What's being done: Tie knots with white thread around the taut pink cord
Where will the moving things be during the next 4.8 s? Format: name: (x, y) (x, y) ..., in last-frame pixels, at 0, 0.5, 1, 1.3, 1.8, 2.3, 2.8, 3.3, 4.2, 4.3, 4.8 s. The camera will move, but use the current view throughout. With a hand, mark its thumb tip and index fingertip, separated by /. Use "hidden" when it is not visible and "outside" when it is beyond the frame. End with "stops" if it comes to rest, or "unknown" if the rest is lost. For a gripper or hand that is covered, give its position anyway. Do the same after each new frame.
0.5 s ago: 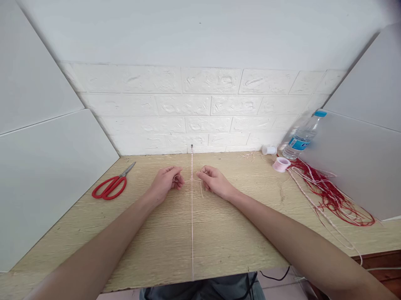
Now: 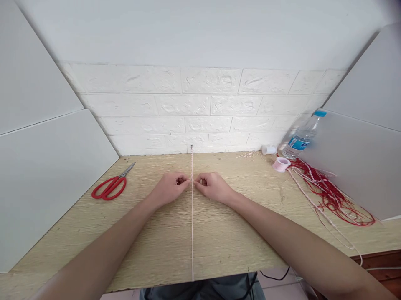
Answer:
left hand: (191, 182)/(190, 187) (188, 181)/(185, 187) (188, 182)/(181, 188) (187, 182)/(180, 188) (190, 182)/(179, 189) (195, 184)/(189, 195) (193, 179)/(195, 190) (192, 185)/(194, 182) stops
right hand: (197, 184)/(198, 188) (200, 182)/(203, 186) (200, 182)/(205, 186) (200, 182)/(205, 187) (199, 179)/(208, 186) (199, 177)/(205, 182) (201, 175)/(206, 181) (202, 175)/(205, 180) (199, 192)/(198, 192) (199, 187)/(200, 187) (200, 183)/(202, 187)

